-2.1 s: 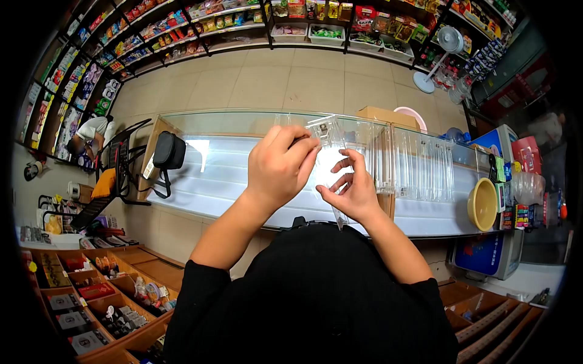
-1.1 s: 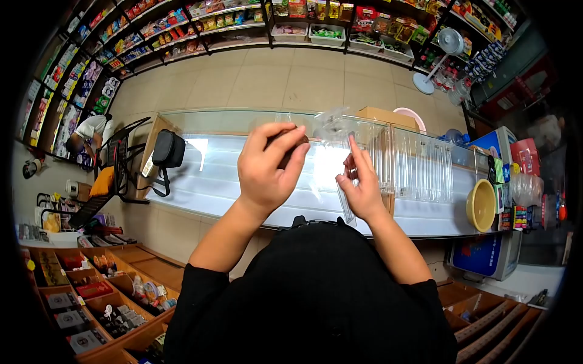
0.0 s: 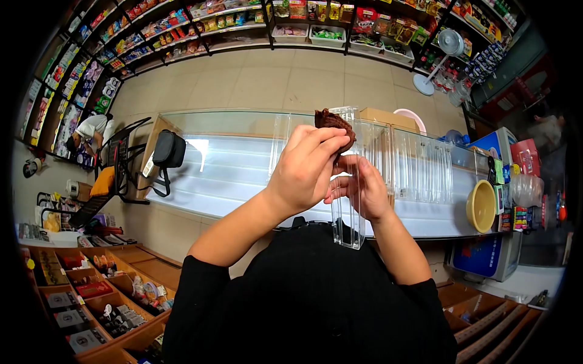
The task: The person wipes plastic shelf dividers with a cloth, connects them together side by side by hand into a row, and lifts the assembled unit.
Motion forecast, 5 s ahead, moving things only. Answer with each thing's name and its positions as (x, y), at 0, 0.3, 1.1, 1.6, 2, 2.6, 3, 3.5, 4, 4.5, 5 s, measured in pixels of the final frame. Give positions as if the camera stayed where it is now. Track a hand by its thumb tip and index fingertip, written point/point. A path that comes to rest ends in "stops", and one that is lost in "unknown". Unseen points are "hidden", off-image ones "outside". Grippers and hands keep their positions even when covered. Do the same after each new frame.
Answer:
brown cloth: (335, 129) (306, 138) (316, 129) (330, 174) (338, 200) (303, 210) (312, 206) (306, 209) (287, 208) (245, 215) (255, 193)
clear plastic shelf divider: (347, 177) (346, 175) (348, 173) (354, 168) (358, 156) (316, 172) (324, 159) (335, 163) (326, 153) stops
left hand: (331, 153)/(344, 138) (300, 138)/(309, 120) (307, 141)/(319, 126) (341, 195)/(356, 187) (325, 209)/(343, 201) (307, 181)/(312, 189) (319, 186)/(316, 196) (312, 192)/(314, 198) (282, 186)/(293, 196) (233, 202)/(249, 201) (241, 189)/(252, 184)
right hand: (365, 156)/(333, 159) (364, 154)/(331, 157) (365, 152)/(331, 156) (374, 145)/(344, 145) (378, 145)/(362, 145) (345, 190)/(339, 187) (348, 175)/(348, 175) (352, 168)/(353, 168) (316, 163)/(316, 158) (287, 156)/(295, 157) (294, 162)/(298, 152)

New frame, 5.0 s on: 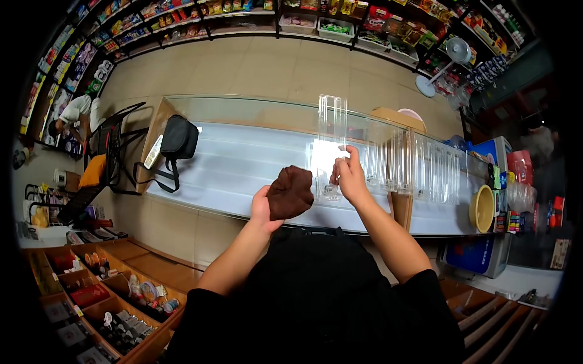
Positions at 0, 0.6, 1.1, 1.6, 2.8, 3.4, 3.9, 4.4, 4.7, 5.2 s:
brown cloth: (291, 192) (345, 199) (367, 198) (373, 196) (371, 145) (383, 186) (386, 198) (393, 192) (397, 200) (399, 196)
clear plastic shelf divider: (330, 149) (361, 152) (382, 158) (388, 159) (382, 175) (389, 158) (393, 162) (402, 160) stops
left hand: (274, 187)/(288, 182) (347, 191)/(348, 189) (370, 189)/(368, 188) (381, 186)/(374, 184) (375, 129)/(370, 133) (390, 183)/(379, 180) (392, 199)/(380, 190) (400, 196)/(391, 180) (399, 206)/(398, 189) (397, 202)/(400, 188)
right hand: (337, 161)/(339, 151) (372, 164)/(375, 145) (394, 167)/(392, 151) (401, 168)/(399, 150) (396, 187)/(394, 164) (402, 168)/(399, 151) (395, 170)/(395, 152) (415, 158)/(402, 139) (430, 148)/(402, 137) (430, 153)/(402, 139)

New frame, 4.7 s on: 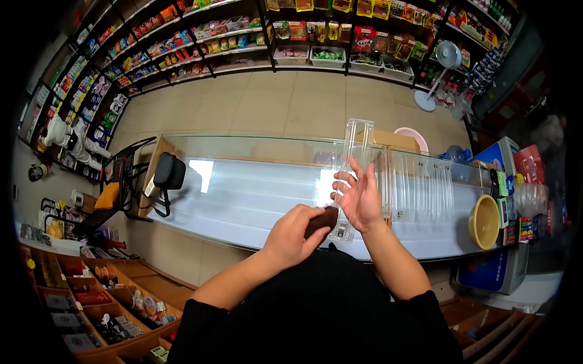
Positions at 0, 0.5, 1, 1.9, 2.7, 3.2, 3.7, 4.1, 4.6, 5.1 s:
brown cloth: (322, 223) (328, 219) (319, 175) (305, 195) (326, 227) (324, 179) (320, 143) (307, 149) (309, 160) (313, 207)
clear plastic shelf divider: (352, 179) (349, 181) (329, 199) (344, 186) (338, 195) (330, 204) stops
left hand: (326, 229)/(321, 211) (328, 226)/(325, 211) (322, 178)/(312, 167) (309, 186)/(303, 173) (326, 232)/(324, 215) (325, 175)/(318, 163) (323, 136)/(314, 128) (297, 125)/(309, 126) (301, 134)/(320, 140) (306, 182)/(321, 187)
right hand: (373, 163)/(346, 156) (369, 168)/(343, 159) (345, 184)/(323, 174) (357, 173)/(343, 178) (344, 177)/(343, 189) (336, 186)/(333, 195) (332, 189)/(330, 198) (328, 193)/(320, 195) (326, 194)/(319, 198) (331, 190)/(317, 194)

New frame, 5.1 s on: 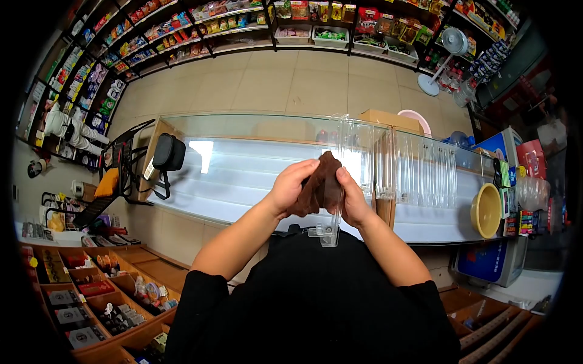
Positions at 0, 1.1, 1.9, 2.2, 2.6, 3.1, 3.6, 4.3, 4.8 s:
brown cloth: (320, 187) (300, 216) (310, 216) (288, 194) (300, 194) (311, 194) (308, 208) (296, 166) (297, 149)
clear plastic shelf divider: (336, 180) (340, 188) (366, 180) (354, 179) (352, 198) (354, 204) (351, 208) (330, 184) (326, 185)
left hand: (312, 160)/(328, 166) (302, 200)/(308, 205) (315, 202)/(324, 199) (292, 186)/(302, 176) (308, 189)/(314, 185) (306, 174)/(317, 174) (304, 187)/(314, 189) (293, 142)/(302, 138) (297, 123)/(306, 128)
right hand: (338, 169)/(323, 173) (355, 171)/(330, 171) (382, 177)/(363, 160) (412, 174)/(399, 154) (322, 221)/(333, 182) (321, 213)/(331, 182) (322, 212)/(332, 182) (307, 187)/(329, 145) (326, 156)/(336, 132)

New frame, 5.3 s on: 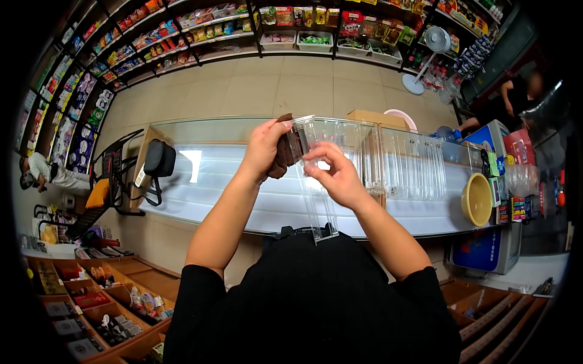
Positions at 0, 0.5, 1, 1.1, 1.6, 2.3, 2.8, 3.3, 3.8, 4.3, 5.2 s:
brown cloth: (285, 147) (282, 152) (274, 140) (283, 145) (323, 179) (301, 134) (311, 157) (309, 161) (265, 165) (263, 182) (217, 143)
clear plastic shelf divider: (314, 178) (312, 182) (319, 165) (320, 165) (319, 174) (316, 180) (315, 180) (314, 181) (316, 178) (316, 180) (300, 172)
left hand: (287, 122)/(295, 128) (280, 128)/(289, 134) (267, 117)/(274, 115) (287, 134)/(283, 123) (321, 185)/(323, 175) (302, 149)/(307, 130) (306, 168)/(314, 156) (306, 173)/(315, 160) (264, 153)/(275, 136) (309, 199)/(311, 191) (263, 137)/(261, 137)
right hand: (307, 169)/(307, 158) (316, 196)/(314, 178) (317, 183)/(317, 167) (316, 183)/(322, 164) (315, 196)/(322, 166) (309, 195)/(313, 178) (310, 196)/(314, 180) (309, 198)/(312, 179) (312, 194)/(315, 173) (312, 198)/(314, 176) (326, 209)/(316, 193)

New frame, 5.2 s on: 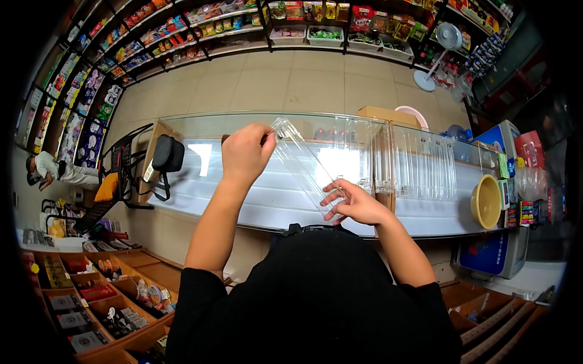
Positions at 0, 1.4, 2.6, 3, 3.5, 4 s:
brown cloth: (225, 140) (305, 194) (239, 184) (248, 187) stops
clear plastic shelf divider: (310, 170) (319, 147) stops
left hand: (272, 135)/(270, 135) (313, 173)/(314, 181) (271, 181)/(267, 178) (273, 180)/(271, 170) (311, 189)/(317, 170) (321, 183)/(322, 163)
right hand: (335, 208)/(326, 191) (328, 122)/(328, 113) (354, 180)/(353, 178) (351, 193)/(351, 191) (364, 173)/(363, 173) (349, 154)/(353, 152)

